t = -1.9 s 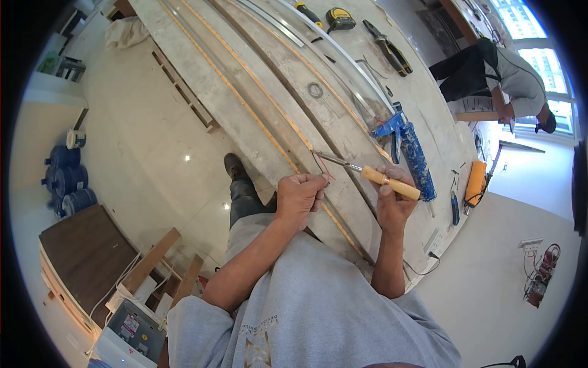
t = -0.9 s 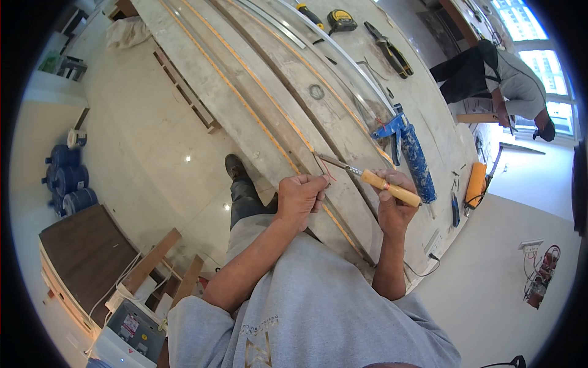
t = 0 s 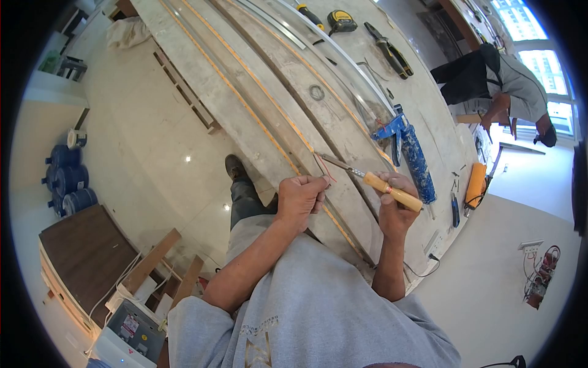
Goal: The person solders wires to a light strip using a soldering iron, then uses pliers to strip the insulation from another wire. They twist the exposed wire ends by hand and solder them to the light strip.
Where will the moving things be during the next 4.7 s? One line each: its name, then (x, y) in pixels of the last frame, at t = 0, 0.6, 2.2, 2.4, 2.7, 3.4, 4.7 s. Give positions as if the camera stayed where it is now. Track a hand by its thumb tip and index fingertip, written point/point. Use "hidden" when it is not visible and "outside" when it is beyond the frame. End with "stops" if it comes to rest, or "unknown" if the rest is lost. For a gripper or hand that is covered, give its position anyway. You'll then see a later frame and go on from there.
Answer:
soldering iron with wooden handle: (371, 178) (368, 179) (365, 187) (363, 187) (362, 189) (362, 188) (370, 191)
right hand: (384, 194)/(390, 180) (380, 194)/(387, 180) (375, 208)/(380, 196) (373, 208)/(378, 198) (370, 210)/(375, 201) (370, 210)/(376, 200) (379, 215)/(385, 204)

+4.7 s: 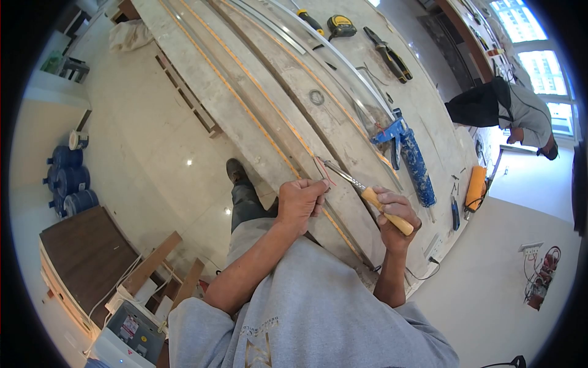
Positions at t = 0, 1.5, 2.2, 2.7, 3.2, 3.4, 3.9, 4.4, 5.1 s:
soldering iron with wooden handle: (368, 194) (451, 214) (455, 116) (431, 115) (453, 107) stops
orange LED strip with red and black leads: (250, 77) (260, 54) (226, 21) outside hidden hidden hidden hidden hidden
left hand: (328, 178)/(325, 189) (300, 142)/(314, 137) (305, 127)/(322, 123) (352, 100)/(365, 82) outside outside outside outside outside
right hand: (378, 218)/(384, 207) (462, 222)/(456, 216) (451, 105)/(443, 117) (443, 104)/(439, 116) (433, 152)/(427, 146) (437, 174)/(446, 152) (482, 63)/(489, 55) (461, 48)/(464, 55) (419, 141)/(461, 113)

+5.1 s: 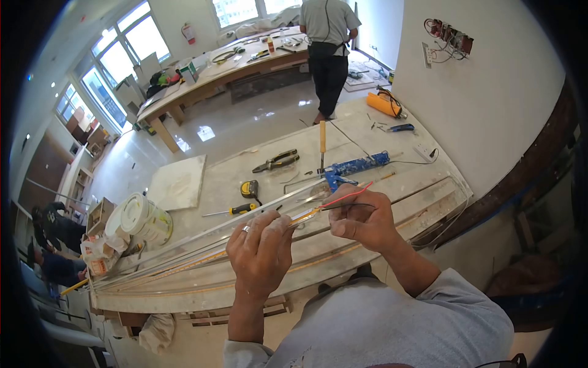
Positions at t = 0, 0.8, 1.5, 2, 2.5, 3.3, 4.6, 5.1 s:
orange LED strip with red and black leads: (216, 255) (218, 250) (190, 232) (177, 244) (176, 240) (181, 228) (204, 231) (198, 227)
left hand: (291, 222)/(286, 219) (294, 217)/(288, 213) (267, 186)/(260, 180) (256, 191)/(251, 182) (255, 186)/(252, 177) (260, 180)/(254, 170) (285, 189)/(274, 181) (283, 176)/(274, 170)
right hand: (332, 225)/(328, 202) (324, 206)/(324, 201) (329, 186)/(319, 173) (298, 175)/(290, 144) (290, 173)/(290, 153) (292, 173)/(284, 135) (338, 178)/(325, 146) (337, 191)/(322, 165)

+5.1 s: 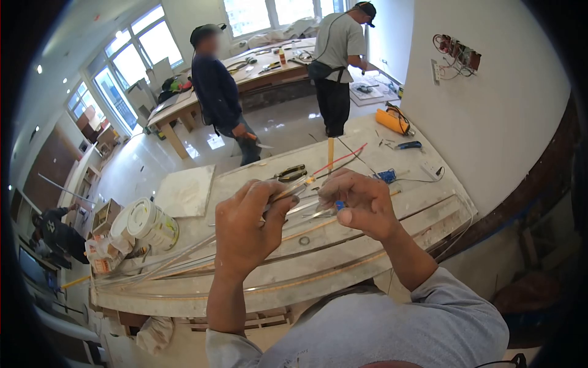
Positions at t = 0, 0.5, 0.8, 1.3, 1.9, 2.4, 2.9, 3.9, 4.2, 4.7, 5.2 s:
orange LED strip with red and black leads: (206, 241) (205, 252) (203, 269) (202, 290) (201, 284) (205, 284) (219, 283) (222, 276) (231, 273) (253, 266) (276, 258)
left hand: (289, 197)/(281, 191) (290, 203)/(285, 194) (293, 215)/(289, 209) (296, 230)/(295, 228) (298, 229)/(294, 226) (303, 232)/(293, 225) (316, 241)/(305, 230) (317, 241)/(306, 234) (327, 242)/(316, 229) (339, 241)/(330, 232) (350, 240)/(350, 228)
right hand: (340, 213)/(327, 188) (358, 219)/(347, 198) (378, 192)/(376, 140) (365, 204)/(367, 188) (352, 206)/(365, 192) (377, 201)/(377, 170) (368, 217)/(378, 199) (375, 213)/(380, 197) (359, 197)/(366, 195) (365, 163)/(364, 179) (400, 186)/(374, 203)

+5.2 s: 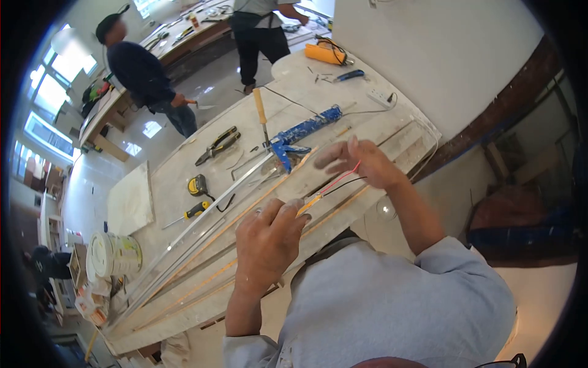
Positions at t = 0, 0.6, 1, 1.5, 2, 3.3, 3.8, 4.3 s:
soldering iron with wooden handle: (263, 120) (263, 120) (263, 120) (263, 120) (263, 120) (359, 137) (341, 117) (342, 116)
orange LED strip with red and black leads: (223, 270) (246, 263) (249, 259) (251, 259) (250, 257) (262, 235) (233, 240) (233, 238)
left hand: (303, 218)/(299, 204) (325, 224)/(320, 210) (326, 226)/(321, 212) (326, 227)/(322, 213) (324, 214)/(322, 208) (326, 209)/(319, 195) (312, 195)/(302, 179) (313, 195)/(302, 179)
right hand: (351, 131)/(322, 159) (351, 196)/(341, 192) (350, 201)/(343, 198) (352, 193)/(345, 190) (277, 120)/(279, 115) (367, 116)/(355, 124) (350, 88)/(337, 97) (350, 89)/(336, 98)

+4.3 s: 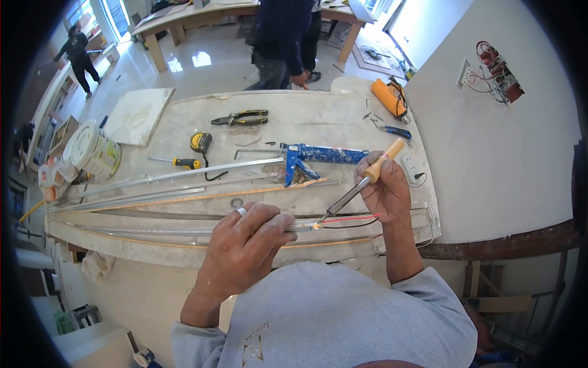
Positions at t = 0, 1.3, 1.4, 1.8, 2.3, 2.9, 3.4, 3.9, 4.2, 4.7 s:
soldering iron with wooden handle: (367, 179) (375, 171) (376, 170) (373, 168) (373, 166) (377, 163) stops
right hand: (390, 157)/(373, 157) (402, 159)/(383, 143) (403, 158)/(383, 141) (399, 155)/(382, 136) (399, 155)/(382, 136) (404, 154)/(388, 130) (407, 152)/(390, 126) (408, 151)/(392, 126) (408, 152)/(394, 126) (410, 154)/(397, 128)

